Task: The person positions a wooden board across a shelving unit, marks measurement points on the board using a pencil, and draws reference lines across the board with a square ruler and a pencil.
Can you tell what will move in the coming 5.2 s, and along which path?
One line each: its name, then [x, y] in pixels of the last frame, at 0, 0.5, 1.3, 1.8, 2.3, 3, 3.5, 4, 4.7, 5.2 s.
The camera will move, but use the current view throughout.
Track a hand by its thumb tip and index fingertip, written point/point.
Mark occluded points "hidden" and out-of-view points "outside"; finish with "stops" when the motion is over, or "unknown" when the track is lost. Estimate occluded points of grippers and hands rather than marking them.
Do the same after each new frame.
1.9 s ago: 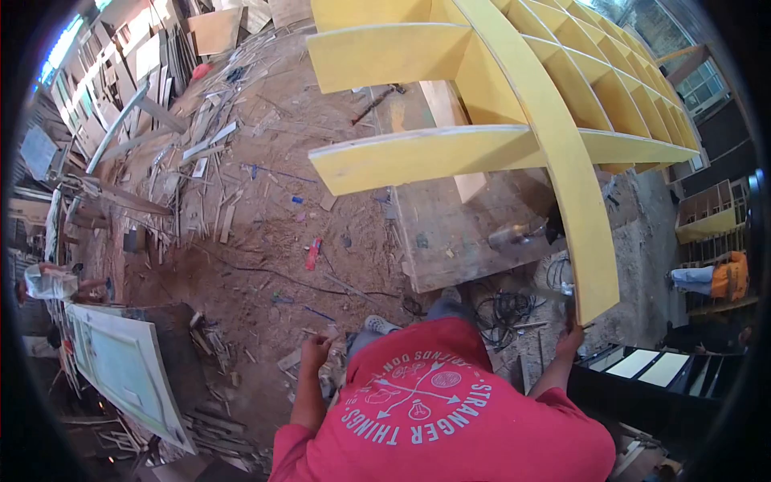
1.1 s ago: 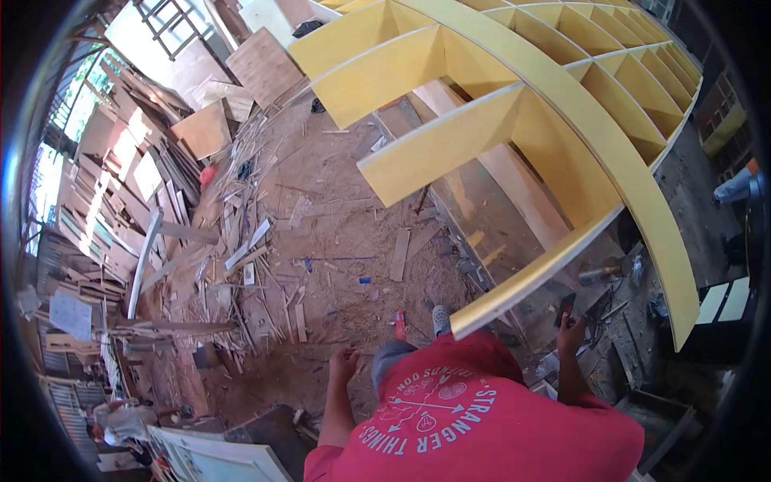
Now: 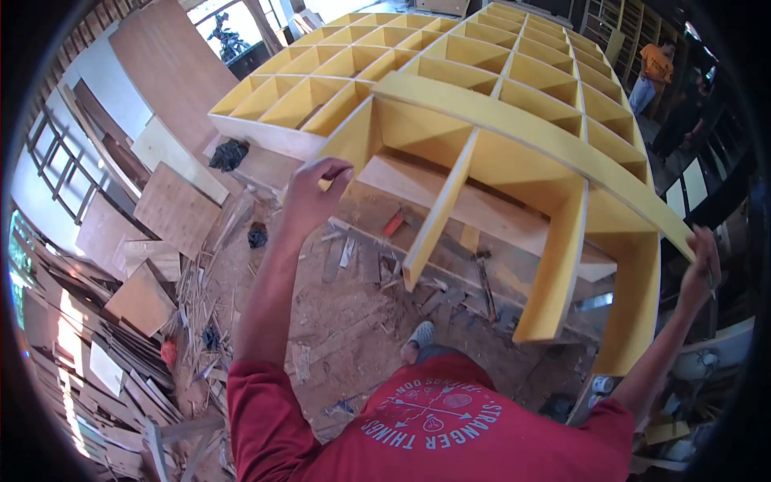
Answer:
long yellow wooden board: [554, 142] [527, 139] [544, 155] [545, 157] [569, 164] stops
black pencil: [712, 287] [518, 128] [530, 128] [529, 128] [502, 103] [383, 105] [380, 107] [380, 106] [471, 104] [498, 136]
left hand: [347, 174]/[345, 169] [370, 95]/[371, 86] [376, 94]/[375, 90] [377, 94]/[376, 91] [368, 91]/[374, 90] [355, 98]/[368, 89] [355, 98]/[369, 90] [356, 94]/[367, 88] [374, 85]/[371, 85] [427, 92]/[420, 81]
right hand: [706, 243]/[697, 228] [498, 121]/[507, 103] [510, 143]/[524, 106] [509, 141]/[525, 106] [475, 113]/[496, 80] [374, 99]/[374, 91] [374, 103]/[371, 97] [373, 103]/[372, 98] [463, 95]/[462, 91] [490, 128]/[493, 124]

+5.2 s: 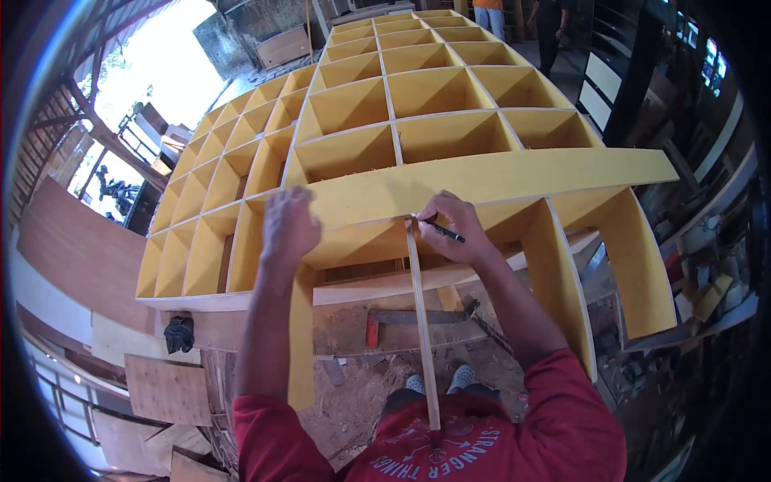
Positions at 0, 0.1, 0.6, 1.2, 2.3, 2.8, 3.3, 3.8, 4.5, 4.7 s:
black pencil: [441, 230] [443, 232] [441, 244] [440, 239] [431, 238] [430, 237] [432, 239] [536, 368] [581, 214] [578, 217]
left hand: [328, 213]/[313, 199] [366, 205]/[355, 179] [398, 222]/[374, 174] [394, 219]/[372, 174] [388, 220]/[370, 175] unknown
right hand: [427, 226]/[427, 219] [429, 230]/[428, 220] [429, 236]/[430, 228] [428, 236]/[427, 227] [418, 236]/[416, 227] [419, 232]/[413, 225] [418, 231]/[414, 226] [522, 353]/[519, 344] [569, 210]/[570, 204] [569, 211]/[568, 204]

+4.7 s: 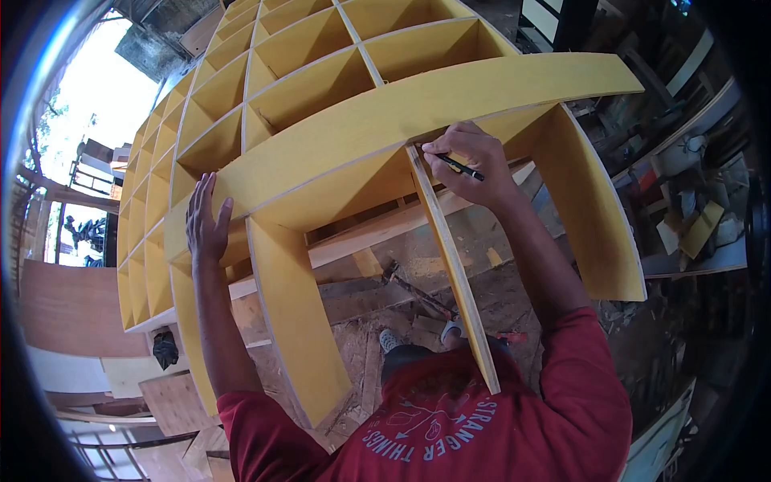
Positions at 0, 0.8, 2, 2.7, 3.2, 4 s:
black pencil: [455, 164] [457, 161] [445, 162] [446, 162] [620, 130] [595, 124]
right hand: [439, 158]/[434, 150] [437, 155]/[432, 147] [426, 161]/[420, 151] [424, 159]/[421, 149] [605, 106]/[602, 96] [580, 117]/[580, 109]

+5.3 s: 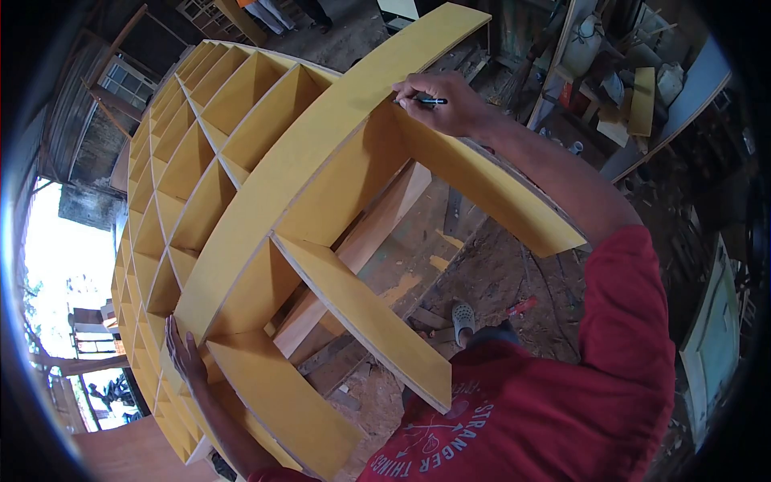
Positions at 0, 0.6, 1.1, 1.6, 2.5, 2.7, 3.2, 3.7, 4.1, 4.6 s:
black pencil: [422, 100] [425, 94] [425, 94] [424, 93] [423, 92] [423, 90] [429, 89] [618, 184] [566, 186] hidden
metal try square with dark red handle: hidden hidden hidden hidden hidden hidden hidden hidden [521, 153] [472, 146]
right hand: [407, 102]/[404, 97] [409, 98]/[408, 87] [410, 99]/[411, 90] [409, 97]/[411, 94] [405, 94]/[410, 92] [406, 92]/[412, 91] [408, 86]/[413, 82] [607, 159]/[583, 160] [560, 173]/[546, 180] [477, 155]/[473, 138]

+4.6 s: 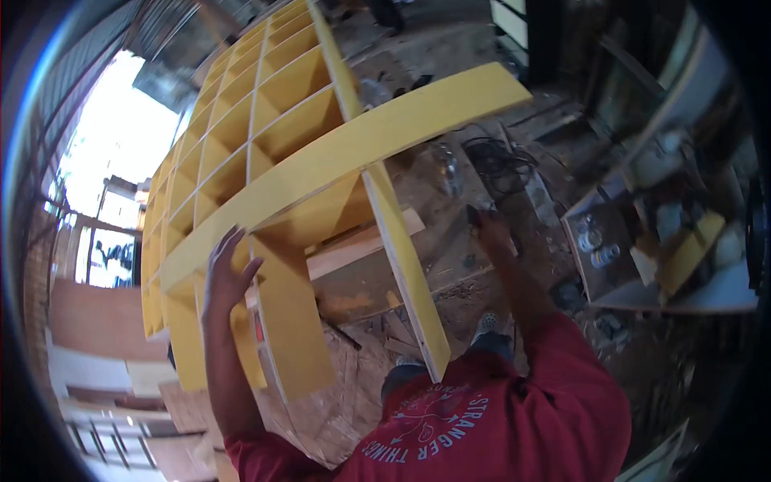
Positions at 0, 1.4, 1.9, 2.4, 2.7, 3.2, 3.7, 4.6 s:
black pencil: hidden hidden [379, 231] [490, 254] [490, 243] [489, 231] [435, 184] [421, 147]
metal try square with dark red handle: [472, 217] [535, 287] [361, 145] [391, 153] stops
left hand: [257, 262]/[240, 231] [367, 396]/[370, 250] [313, 180]/[321, 180] [365, 151]/[353, 153] stops
right hand: [478, 226]/[482, 209] [476, 264]/[528, 233] [344, 277]/[352, 191] [456, 267]/[468, 228] [459, 256]/[471, 221] [466, 216]/[464, 203] [419, 171]/[419, 161] [410, 142]/[405, 137]

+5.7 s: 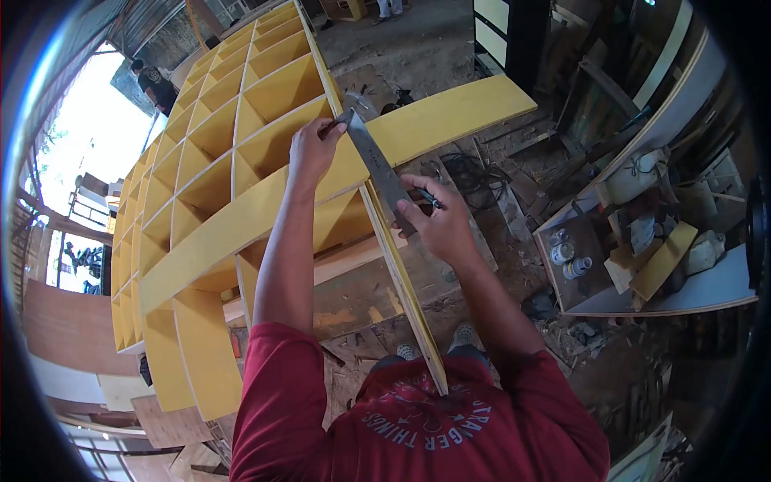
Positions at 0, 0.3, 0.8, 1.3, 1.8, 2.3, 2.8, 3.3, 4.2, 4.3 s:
black pencil: [428, 196] [433, 201] [439, 204] [421, 114] [380, 116] [371, 104] [369, 96] [420, 163] hidden hidden
metal try square with dark red handle: [375, 161] [379, 167] [385, 168] [382, 165] [384, 168] [385, 169] [386, 171] [385, 169] [486, 267] [477, 267]
right hand: [403, 204]/[402, 181] [410, 208]/[406, 189] [415, 212]/[411, 192] [408, 112]/[404, 111] [370, 117]/[374, 118] [362, 109]/[375, 116] [364, 103]/[375, 111] [402, 168]/[416, 165] [481, 314]/[494, 307] [466, 307]/[479, 301]

